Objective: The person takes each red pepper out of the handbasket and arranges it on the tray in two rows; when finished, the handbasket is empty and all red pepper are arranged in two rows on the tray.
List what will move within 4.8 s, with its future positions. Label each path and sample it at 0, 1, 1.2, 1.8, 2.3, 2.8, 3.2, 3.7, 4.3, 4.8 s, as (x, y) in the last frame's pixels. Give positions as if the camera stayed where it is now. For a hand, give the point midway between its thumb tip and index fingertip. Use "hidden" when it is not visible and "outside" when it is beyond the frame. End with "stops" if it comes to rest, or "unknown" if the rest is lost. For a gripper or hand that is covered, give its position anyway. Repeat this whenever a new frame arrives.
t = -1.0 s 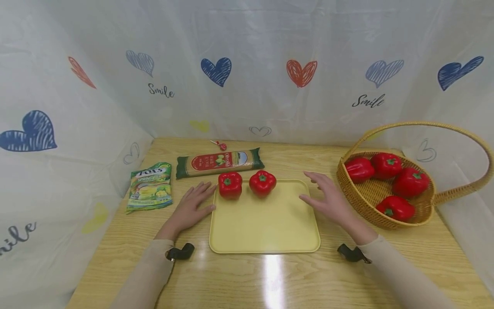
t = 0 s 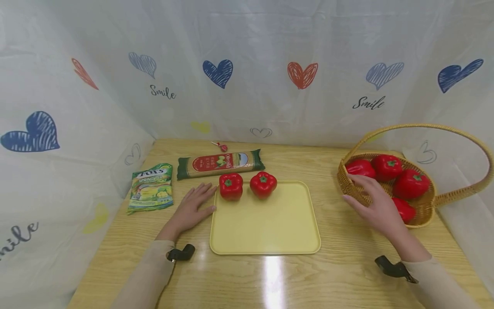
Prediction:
red bell pepper: (402, 210) (402, 210) (402, 210) (392, 208) (385, 201) (386, 197) (387, 196) stops
right hand: (346, 188) (381, 196) (384, 200) (385, 205) (379, 195) (380, 195) (383, 190) (386, 191) stops

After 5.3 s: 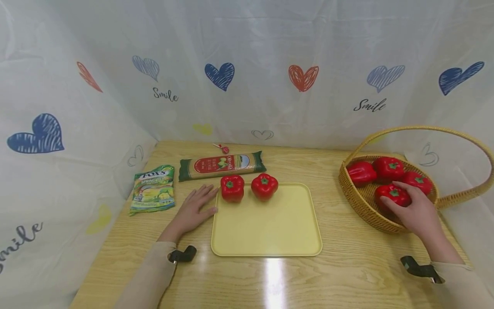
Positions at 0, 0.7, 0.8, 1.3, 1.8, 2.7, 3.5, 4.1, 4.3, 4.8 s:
red bell pepper: (392, 197) (393, 195) (392, 194) (389, 192) (386, 190) (372, 191) (351, 195) (337, 195) (333, 195) (323, 194)
right hand: (390, 191) (389, 189) (389, 189) (388, 187) (387, 186) (371, 185) (348, 191) (335, 192) (331, 192) (320, 191)

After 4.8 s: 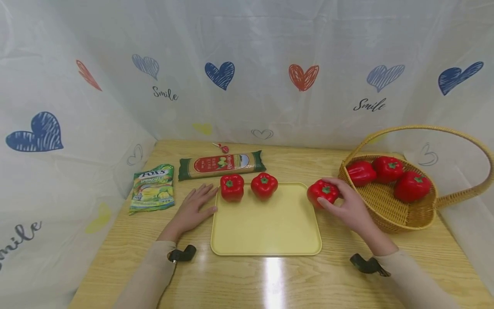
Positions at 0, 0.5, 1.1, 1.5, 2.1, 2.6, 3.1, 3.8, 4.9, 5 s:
red bell pepper: (323, 193) (314, 191) (304, 190) (302, 189) stops
right hand: (320, 191) (311, 189) (301, 185) (298, 184) (296, 183) (298, 183) (301, 182) (312, 181) (347, 173) (351, 172)

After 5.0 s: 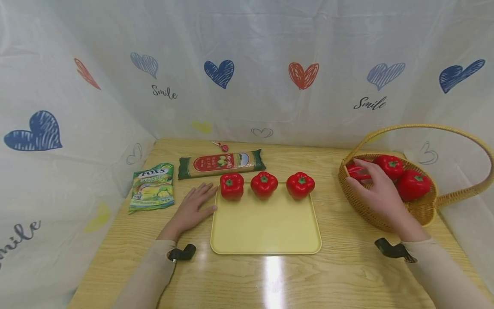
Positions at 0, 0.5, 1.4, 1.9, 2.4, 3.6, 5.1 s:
right hand: (351, 171) (367, 165) (382, 154) (383, 157) (385, 161) (384, 166) (388, 171)

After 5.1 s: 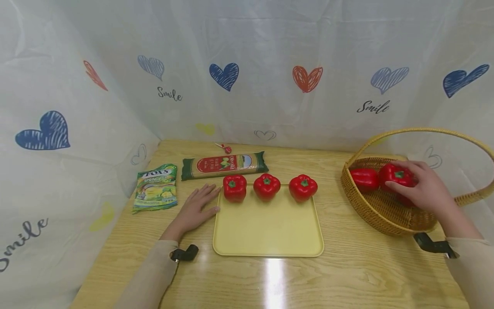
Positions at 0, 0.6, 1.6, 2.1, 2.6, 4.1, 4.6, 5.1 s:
red bell pepper: (396, 178) (393, 179) (379, 182) (368, 187) (350, 195) (306, 212) (291, 215) (279, 215)
right hand: (391, 174) (388, 176) (374, 180) (362, 187) (344, 196) (298, 214) (281, 218) (269, 218)

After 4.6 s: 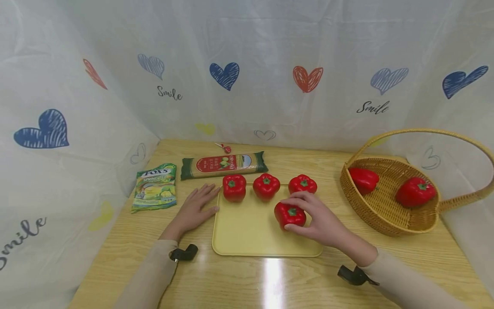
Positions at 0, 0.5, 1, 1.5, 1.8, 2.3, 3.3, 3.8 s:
red bell pepper: (290, 215) (278, 215) (267, 215) (256, 214) (249, 213) (240, 212) (233, 214) (233, 215)
right hand: (281, 218) (269, 218) (258, 217) (248, 216) (242, 215) (232, 215) (224, 218) (225, 218)

